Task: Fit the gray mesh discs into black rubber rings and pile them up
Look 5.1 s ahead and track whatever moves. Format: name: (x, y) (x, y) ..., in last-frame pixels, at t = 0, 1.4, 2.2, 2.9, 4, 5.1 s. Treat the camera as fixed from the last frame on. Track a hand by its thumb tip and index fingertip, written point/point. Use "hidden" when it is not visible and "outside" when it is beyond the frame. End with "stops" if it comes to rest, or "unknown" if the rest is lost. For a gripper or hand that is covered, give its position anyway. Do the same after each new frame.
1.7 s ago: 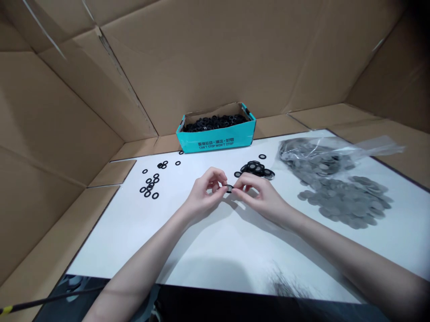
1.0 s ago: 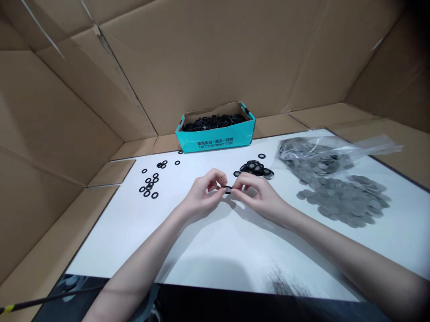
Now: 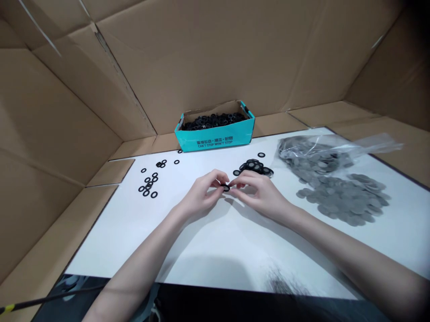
black rubber ring with mesh disc: (226, 188) (226, 190) (226, 192) (227, 192) (228, 190) (249, 166)
left hand: (223, 189)/(227, 185) (227, 194)/(230, 190) (226, 194)/(229, 191) (226, 195)/(228, 192) (235, 196)/(232, 181) (219, 180)/(221, 162)
right hand: (231, 189)/(230, 192) (230, 191)/(235, 197) (230, 192)/(233, 197) (231, 191)/(237, 198) (227, 190)/(231, 195) (249, 168)/(249, 169)

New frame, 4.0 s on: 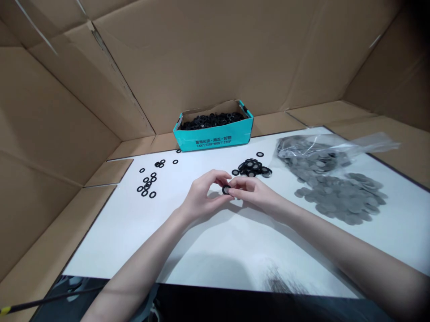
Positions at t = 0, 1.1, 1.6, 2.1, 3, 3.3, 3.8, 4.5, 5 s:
black rubber ring with mesh disc: (226, 190) (247, 166) (252, 165) hidden hidden hidden hidden hidden hidden
black rubber ring: (161, 165) (161, 165) (161, 165) (161, 165) (164, 164) (165, 164) (171, 167) (175, 165) (184, 162)
gray mesh disc: hidden hidden hidden hidden hidden hidden (326, 170) (320, 174) (308, 166)
left hand: (234, 196)/(231, 181) (217, 180)/(220, 162) (191, 165)/(191, 150) (160, 169)/(160, 162) (163, 169)/(165, 169) (163, 165)/(166, 163) (170, 169)/(171, 162) (175, 167)/(176, 162) (185, 162)/(185, 160)
right hand: (226, 190)/(229, 195) (248, 168)/(248, 168) (255, 163)/(253, 165) (282, 158)/(287, 171) (320, 180)/(320, 179) (322, 179)/(325, 179) (327, 171)/(329, 171) (321, 174)/(329, 175) (304, 168)/(314, 168)

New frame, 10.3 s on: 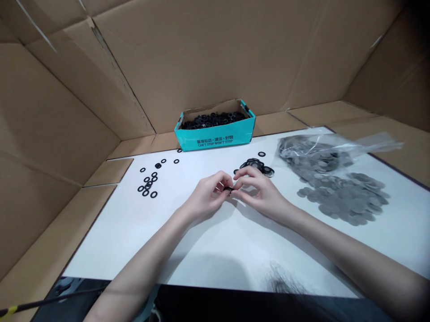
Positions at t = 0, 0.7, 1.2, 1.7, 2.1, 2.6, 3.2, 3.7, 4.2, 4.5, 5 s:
left hand: (228, 192)/(231, 189) (229, 191)/(230, 188) (226, 190)/(229, 187) (227, 193)/(230, 188) (231, 191)/(230, 187) (229, 192)/(231, 190) (230, 191)/(232, 189) (228, 194)/(233, 191) (228, 194)/(233, 190) (229, 193)/(234, 190) (234, 193)/(235, 181)

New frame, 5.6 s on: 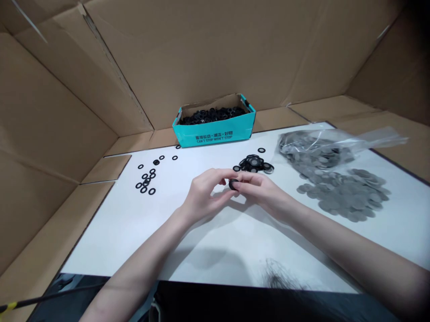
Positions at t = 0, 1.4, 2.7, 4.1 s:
black rubber ring: (233, 184) (235, 188) (251, 159) hidden
gray mesh disc: (233, 184) (235, 188) (251, 159) hidden
left hand: (236, 189)/(237, 179) (239, 194)/(245, 181) (214, 174)/(217, 156) (176, 165)/(179, 164)
right hand: (231, 183)/(233, 189) (231, 188)/(231, 191) (256, 158)/(255, 159) (322, 168)/(319, 167)

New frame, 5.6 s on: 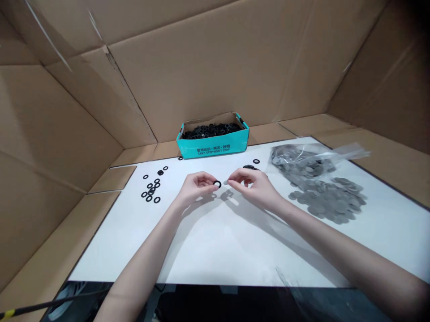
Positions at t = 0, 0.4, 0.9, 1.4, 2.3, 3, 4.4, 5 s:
black rubber ring: (217, 184) (227, 190) (231, 191) (229, 188) (228, 192) stops
gray mesh disc: (226, 182) (227, 186) (229, 187) (229, 187) (228, 192) stops
left hand: (220, 188)/(215, 183) (230, 195)/(225, 184) (233, 192)/(230, 184) (230, 190)/(229, 184) (224, 193)/(229, 193) (228, 194)/(232, 191) stops
right hand: (229, 180)/(229, 184) (230, 185)/(230, 189) (232, 186)/(230, 188) (232, 190)/(234, 195) stops

